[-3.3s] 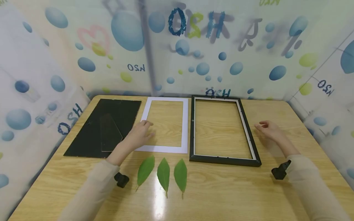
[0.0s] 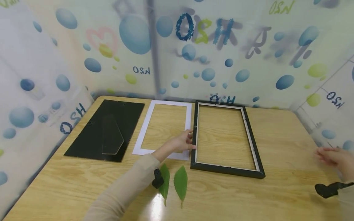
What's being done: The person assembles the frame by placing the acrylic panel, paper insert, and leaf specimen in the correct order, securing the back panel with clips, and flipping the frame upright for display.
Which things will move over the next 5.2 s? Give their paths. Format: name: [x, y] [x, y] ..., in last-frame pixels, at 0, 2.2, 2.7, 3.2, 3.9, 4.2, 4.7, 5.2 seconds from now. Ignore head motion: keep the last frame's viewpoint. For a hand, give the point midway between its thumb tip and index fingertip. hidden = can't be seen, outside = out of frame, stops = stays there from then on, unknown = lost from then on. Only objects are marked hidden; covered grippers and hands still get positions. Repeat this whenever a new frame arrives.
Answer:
clear acrylic panel: hidden [277, 137] [269, 136] [259, 135] [246, 134] [239, 133] [232, 133] [227, 132]

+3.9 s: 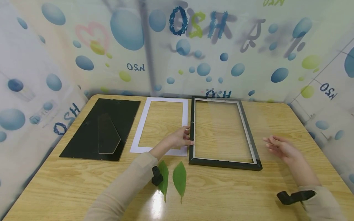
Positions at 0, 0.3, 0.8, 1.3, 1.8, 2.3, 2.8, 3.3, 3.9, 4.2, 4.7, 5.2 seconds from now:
clear acrylic panel: [243, 129] [235, 128] [228, 128] [223, 128] [221, 128] stops
right hand: [266, 138] [260, 136] [254, 135] [248, 134] [247, 135] [245, 137] [246, 139] [242, 138] [246, 132] [246, 131] [247, 134] [246, 134]

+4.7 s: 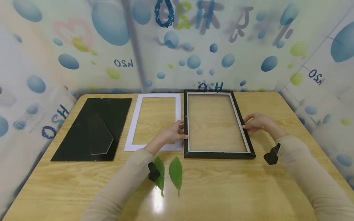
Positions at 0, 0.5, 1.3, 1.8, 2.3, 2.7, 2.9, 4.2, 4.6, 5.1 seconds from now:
white paper mat insert: [157, 120] [157, 120] [157, 120] [157, 120] [157, 120] [157, 120] [157, 122] [154, 115] [153, 109] [155, 108]
left hand: [183, 128] [181, 132] [143, 126] [132, 126] [129, 126] [128, 127] [129, 129] [127, 121] [126, 118] [127, 117]

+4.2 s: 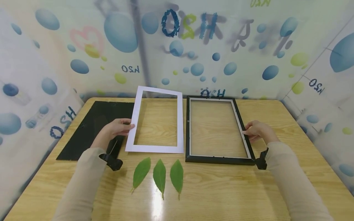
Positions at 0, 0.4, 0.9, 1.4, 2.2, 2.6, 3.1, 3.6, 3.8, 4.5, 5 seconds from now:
white paper mat insert: [158, 118] [157, 113] [159, 112] [174, 116] [196, 123] [207, 123] [212, 124] [216, 126] stops
left hand: [131, 123] [130, 120] [132, 119] [147, 121] [170, 125] [180, 125] [187, 127] [190, 129] [191, 129] [189, 130] [187, 127]

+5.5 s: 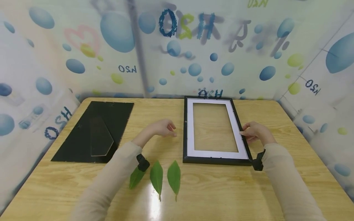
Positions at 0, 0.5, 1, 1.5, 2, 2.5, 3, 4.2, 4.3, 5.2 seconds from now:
green leaf: [136, 177] [136, 177] [136, 177] [137, 174] [137, 175] [137, 174] [141, 167] [178, 134] [183, 132] [213, 114]
left hand: [173, 132] [152, 143] [141, 160] [138, 164] [137, 165] [136, 165] [137, 155] [174, 126] [179, 123] [209, 106]

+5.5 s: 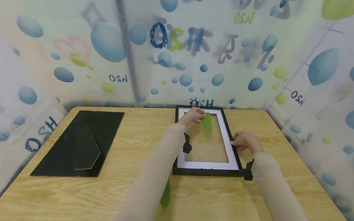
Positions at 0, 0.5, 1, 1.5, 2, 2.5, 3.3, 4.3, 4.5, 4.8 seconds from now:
green leaf: [143, 190] [143, 190] [143, 190] [143, 190] [143, 190] [143, 190] [143, 190] [144, 192] [146, 185] [148, 177]
left hand: [204, 115] [205, 115] [200, 113] [192, 117] [177, 128] [158, 145] [140, 173] [140, 180] [142, 175] [145, 165]

